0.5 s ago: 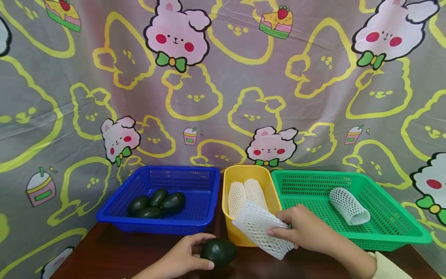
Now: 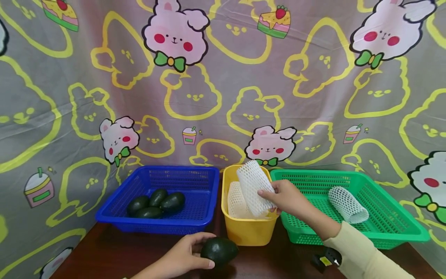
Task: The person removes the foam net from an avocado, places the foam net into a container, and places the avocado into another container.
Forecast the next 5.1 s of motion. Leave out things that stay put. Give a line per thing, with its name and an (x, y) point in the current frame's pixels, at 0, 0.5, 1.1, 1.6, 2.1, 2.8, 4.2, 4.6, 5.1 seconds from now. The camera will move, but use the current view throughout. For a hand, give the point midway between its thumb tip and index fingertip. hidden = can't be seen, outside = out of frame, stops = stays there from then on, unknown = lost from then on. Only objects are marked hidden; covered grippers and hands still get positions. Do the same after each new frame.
dark green avocado: (220, 251) (219, 251) (219, 250) (220, 251) (220, 250) (206, 234) (182, 207) (183, 211) (183, 213)
white foam net: (256, 188) (242, 186) (236, 188) stops
left hand: (215, 251) (215, 251) (215, 251) (215, 251) (215, 250) (201, 233) (181, 207) (181, 212) (179, 215)
right hand: (259, 196) (244, 195) (240, 195) (241, 195) (245, 191) (239, 190) (203, 233) (203, 227) (204, 225)

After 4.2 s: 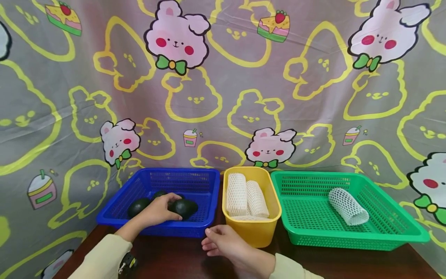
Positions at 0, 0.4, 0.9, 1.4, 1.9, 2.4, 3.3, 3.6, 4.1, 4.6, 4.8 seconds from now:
left hand: (181, 209) (182, 214) (180, 217) (178, 216) (177, 217) (178, 217) (186, 204) (195, 204) (219, 215) (248, 238) (260, 249)
right hand: (204, 234) (204, 228) (205, 226) (205, 226) (205, 227) (205, 227) (210, 236) (219, 234) (245, 230) (270, 220) (283, 207)

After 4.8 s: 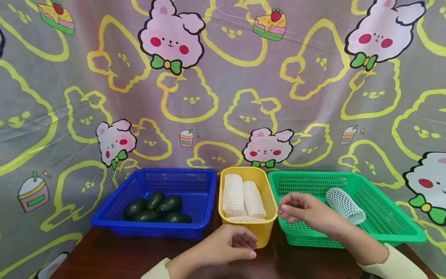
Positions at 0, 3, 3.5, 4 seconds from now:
dark green avocado: (339, 201) hidden hidden (329, 192)
white foam net: (346, 205) hidden hidden (336, 200)
left hand: (256, 251) (292, 235) stops

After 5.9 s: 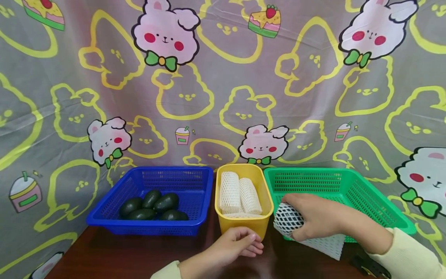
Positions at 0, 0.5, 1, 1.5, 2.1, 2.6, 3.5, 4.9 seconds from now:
dark green avocado: (291, 221) (274, 248) (258, 263) (247, 264) (244, 264) (243, 264) (245, 265) (239, 264)
white foam net: (307, 232) (286, 256) (263, 266) (250, 267) (248, 266) (248, 265) (251, 265) (253, 266)
left hand: (259, 240) (245, 243) (234, 250) (230, 256) (229, 259) (231, 260) (232, 261) (239, 268)
right hand: (284, 221) (263, 246) (250, 266) (239, 267) (238, 267) (237, 264) (252, 269) (253, 270)

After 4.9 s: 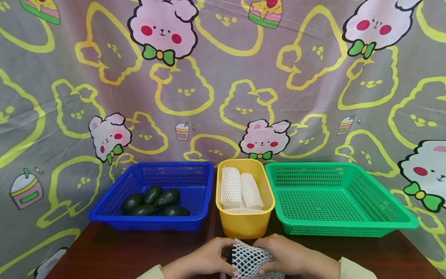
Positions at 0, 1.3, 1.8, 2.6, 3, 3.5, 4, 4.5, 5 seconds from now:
dark green avocado: (240, 260) (218, 248) (214, 244) (211, 243) (210, 242) (209, 240) (207, 236) (201, 220) (190, 198)
white foam net: (254, 261) (264, 243) (257, 203) (251, 179) (248, 181) (249, 181) (251, 182) (253, 182) (254, 183)
left hand: (240, 263) (214, 248) (210, 245) (207, 243) (207, 242) (205, 241) (202, 237) (195, 219) (187, 199)
right hand: (254, 266) (270, 246) (265, 208) (259, 184) (253, 185) (249, 188) (251, 187) (251, 189) (231, 205)

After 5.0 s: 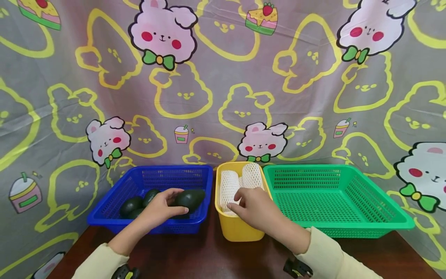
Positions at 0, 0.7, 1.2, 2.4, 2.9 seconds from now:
right hand: (230, 206) (204, 232) (198, 227) (199, 222) unknown

